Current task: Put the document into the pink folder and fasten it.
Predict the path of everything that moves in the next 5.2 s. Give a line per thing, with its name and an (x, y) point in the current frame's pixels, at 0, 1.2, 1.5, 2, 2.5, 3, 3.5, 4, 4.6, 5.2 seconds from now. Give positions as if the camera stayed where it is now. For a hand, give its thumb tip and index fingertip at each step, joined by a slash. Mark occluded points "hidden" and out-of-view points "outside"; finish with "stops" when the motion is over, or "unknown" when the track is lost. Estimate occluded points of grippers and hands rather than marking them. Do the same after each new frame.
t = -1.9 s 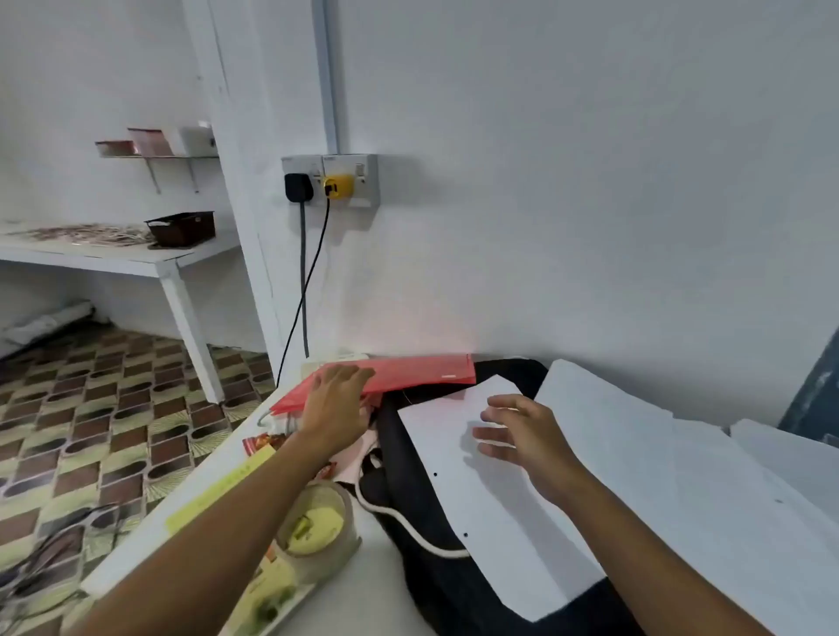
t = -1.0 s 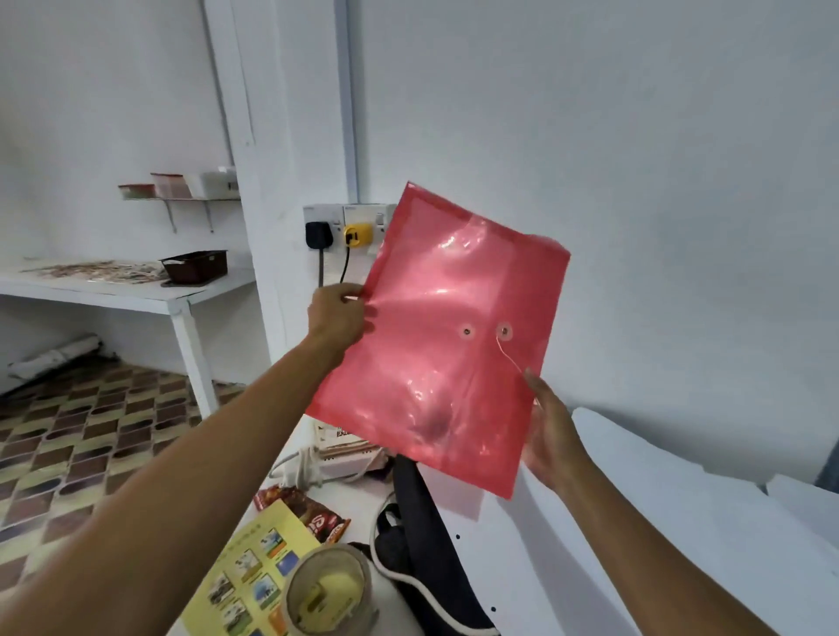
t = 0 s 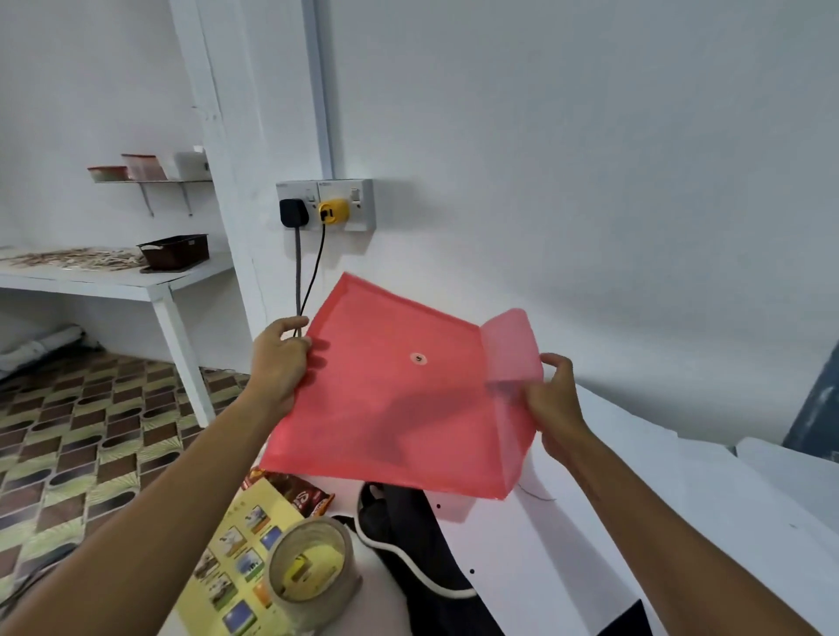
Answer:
pink plastic folder: (406, 393) (375, 448) (376, 447) (392, 435) (387, 433) (388, 437) (388, 434) (387, 429) (397, 430) (423, 431)
white hole-punched printed sheet: (537, 551) (544, 533) (561, 417) (597, 363) (579, 468) (536, 413) (573, 455) (526, 435) (489, 445) (494, 439)
left hand: (303, 346)/(310, 325) (464, 489)/(413, 423) (466, 493)/(416, 422) (482, 493)/(434, 414) (478, 500)/(432, 415) (473, 500)/(437, 418) (468, 501)/(437, 425) (443, 479)/(451, 439) (438, 451)/(452, 399) (465, 464)/(475, 402)
right hand: (516, 384)/(533, 358) (552, 492)/(573, 469) (593, 396)/(587, 388) (597, 376)/(586, 366) (607, 413)/(599, 417) (594, 391)/(588, 389) (580, 382)/(591, 398) (575, 382)/(587, 395) (521, 420)/(520, 402) (537, 425)/(536, 418)

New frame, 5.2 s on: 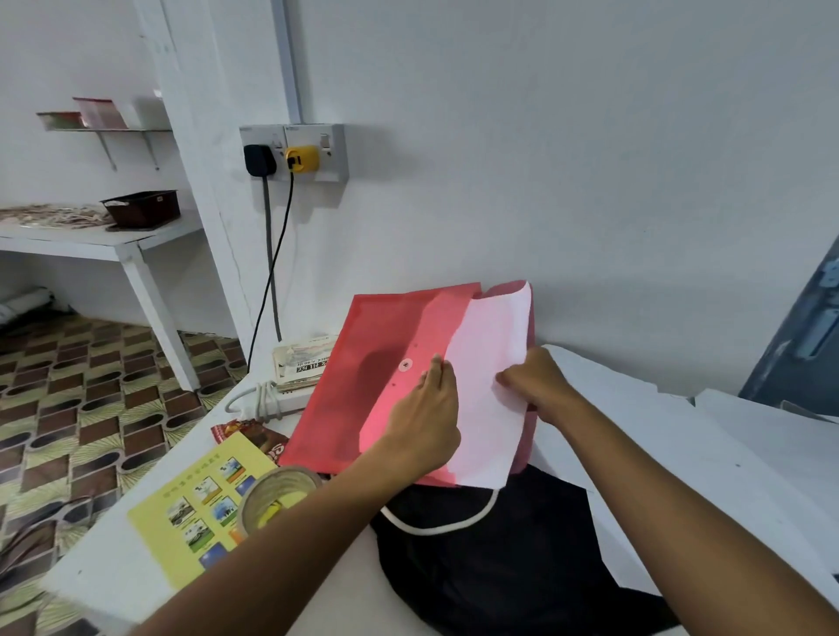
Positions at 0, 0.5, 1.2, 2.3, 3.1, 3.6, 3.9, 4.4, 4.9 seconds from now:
pink plastic folder: (393, 380) (411, 385) (440, 387) (426, 389) (418, 389) (410, 385) (408, 382) (392, 372) (384, 374)
white hole-punched printed sheet: (461, 387) (447, 389) (419, 384) hidden hidden hidden hidden hidden hidden
white paper sheet: (613, 413) (613, 413) (613, 413) (636, 419) (587, 382) (559, 400) (562, 392) (559, 377) (536, 378)
left hand: (433, 411)/(445, 352) (451, 411)/(466, 361) (474, 417)/(492, 374) (526, 441)/(487, 383) (504, 438)/(487, 394) (470, 415)/(479, 372) (464, 415)/(480, 375) (444, 399)/(454, 359) (444, 397)/(448, 386)
right hand: (506, 375)/(506, 369) (501, 366)/(496, 366) (499, 382)/(495, 381) (594, 435)/(590, 440) (550, 439)/(526, 423) (562, 468)/(516, 462) (576, 447)/(532, 458) (582, 421)/(539, 448) (552, 429)/(509, 440)

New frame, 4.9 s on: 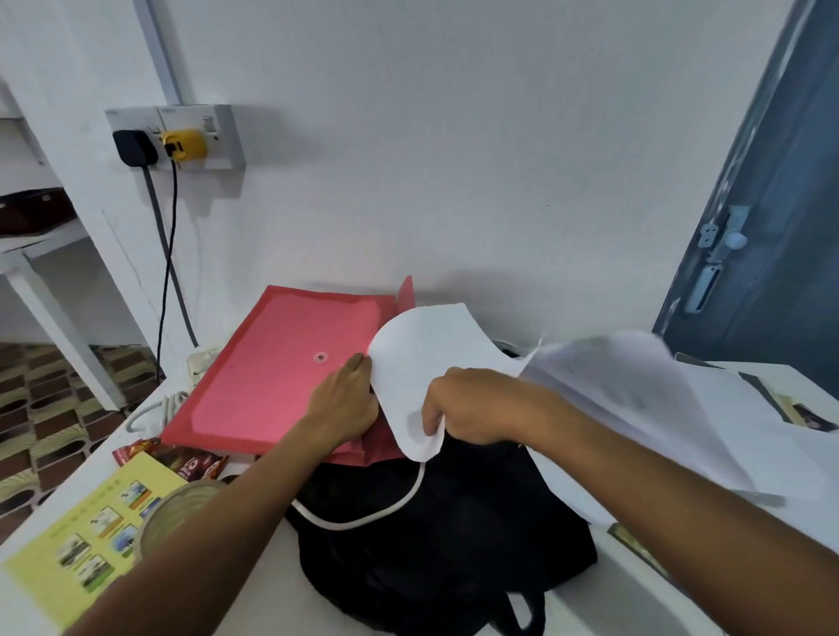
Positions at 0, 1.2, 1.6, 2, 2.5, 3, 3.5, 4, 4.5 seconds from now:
pink plastic folder: (299, 371) (307, 377) (308, 381) (305, 388) (307, 388) (322, 393) (325, 394) (341, 394) (357, 398)
white paper sheet: (433, 361) (450, 437) (474, 432) (455, 399) (444, 417) (422, 407) (426, 407) (412, 402) (403, 398)
left hand: (364, 388)/(369, 376) (402, 437)/(371, 377) (407, 448)/(376, 373) (396, 438)/(372, 373) (387, 430)/(375, 371) (367, 422)/(383, 363) (369, 415)/(379, 356) (380, 417)/(394, 361) (389, 414)/(398, 362)
right hand: (458, 408)/(421, 424) (489, 404)/(498, 404) (504, 348)/(509, 349) (519, 349)/(529, 338) (480, 384)/(480, 370) (456, 373)/(460, 365) (442, 377)/(456, 374) (442, 404)/(426, 385) (429, 410)/(428, 413)

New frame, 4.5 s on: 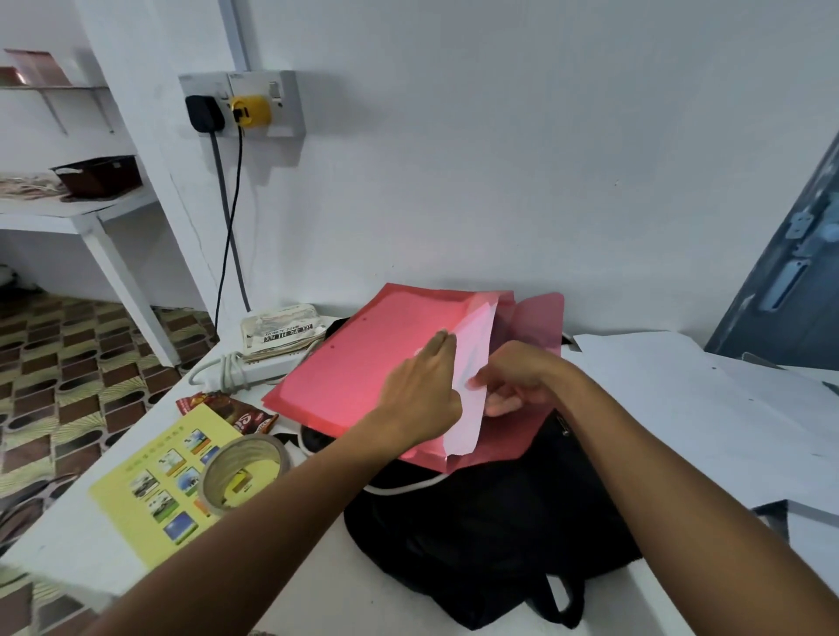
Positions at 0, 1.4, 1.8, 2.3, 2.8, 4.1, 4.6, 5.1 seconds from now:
pink plastic folder: (406, 370) (409, 374) (431, 372) (422, 373) (428, 378) (410, 371) stops
white paper sheet: (662, 400) (699, 404) (666, 407) (674, 411) (568, 342) (541, 391) (523, 397) (518, 392)
left hand: (438, 388)/(448, 338) (488, 402)/(479, 368) (522, 427)/(497, 373) (503, 426)/(490, 373) (528, 445)/(497, 377) (449, 391)/(466, 338) (441, 400)/(467, 346) (450, 398)/(467, 343)
right hand: (476, 389)/(474, 391) (579, 329)/(569, 328) (605, 419)/(644, 400) (603, 429)/(605, 428) (541, 348)/(536, 355) (456, 373)/(446, 392) (437, 382)/(445, 367) (443, 427)/(443, 383)

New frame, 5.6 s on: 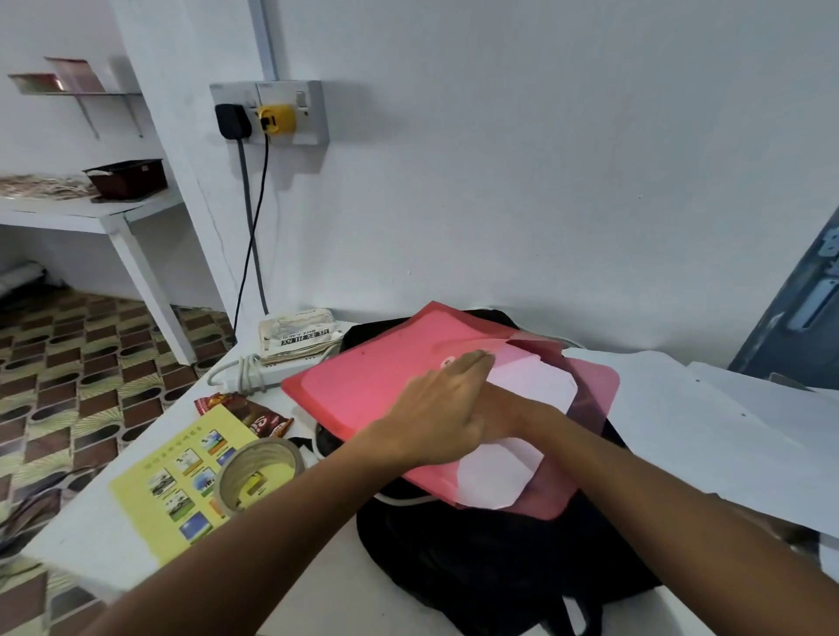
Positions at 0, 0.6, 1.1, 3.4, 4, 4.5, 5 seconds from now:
pink plastic folder: (426, 393) (441, 390) (455, 388) (458, 400) (487, 374) stops
white paper sheet: (505, 420) (501, 397) (497, 391) (500, 388) (539, 350) (542, 354) (544, 364)
white hole-punched sheet: (669, 413) (669, 413) (669, 413) (669, 413) (669, 413) (716, 420) (742, 401)
left hand: (468, 408)/(488, 352) (455, 385)/(472, 324) (437, 381)/(462, 316) (461, 400)/(464, 340) (500, 401)/(503, 328) (487, 386)/(501, 320) (509, 390)/(524, 342)
right hand: (462, 418)/(459, 404) (420, 423)/(422, 397) (446, 383)/(469, 356) (467, 404)/(455, 413) (629, 496)/(643, 435) (655, 483)/(638, 438) (759, 369)/(736, 355)

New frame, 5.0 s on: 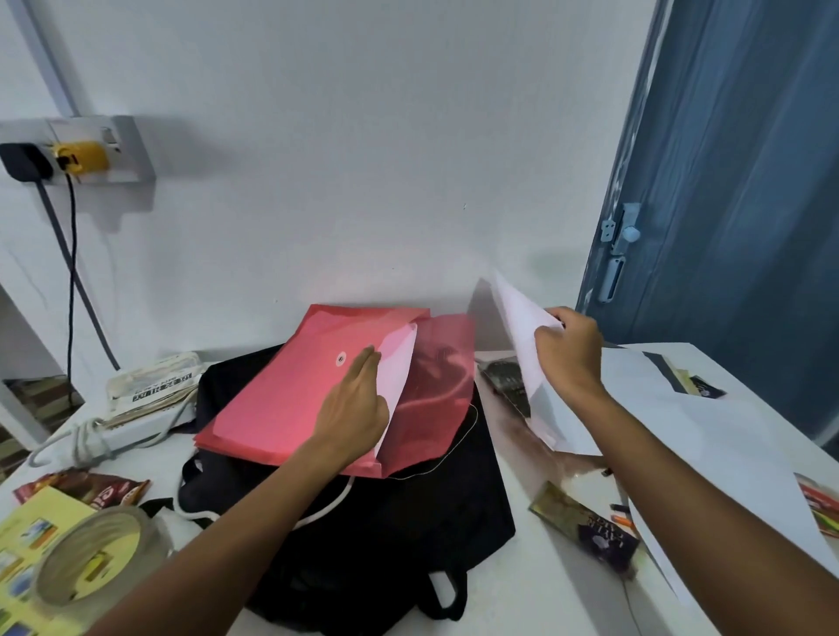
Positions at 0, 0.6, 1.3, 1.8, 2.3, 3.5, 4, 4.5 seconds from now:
pink plastic folder: (338, 389) (329, 388) (325, 389) (322, 401) (332, 414) (342, 428) stops
white hole-punched sheet: (537, 367) (446, 380) (434, 378) (431, 399) (404, 425) (402, 424) (393, 434) (413, 402)
left hand: (365, 398)/(375, 350) (364, 403)/(373, 343) (358, 401)/(372, 349) (352, 411)/(373, 358) (343, 418)/(368, 362) (327, 423)/(368, 370) (332, 450)/(376, 399) (368, 429)/(388, 376)
right hand: (552, 339)/(537, 331) (405, 438)/(392, 446) (363, 421)/(349, 424) (343, 441)/(347, 410) (341, 434)/(336, 417) (333, 446)/(340, 402) (351, 450)/(347, 437) (383, 421)/(382, 419)

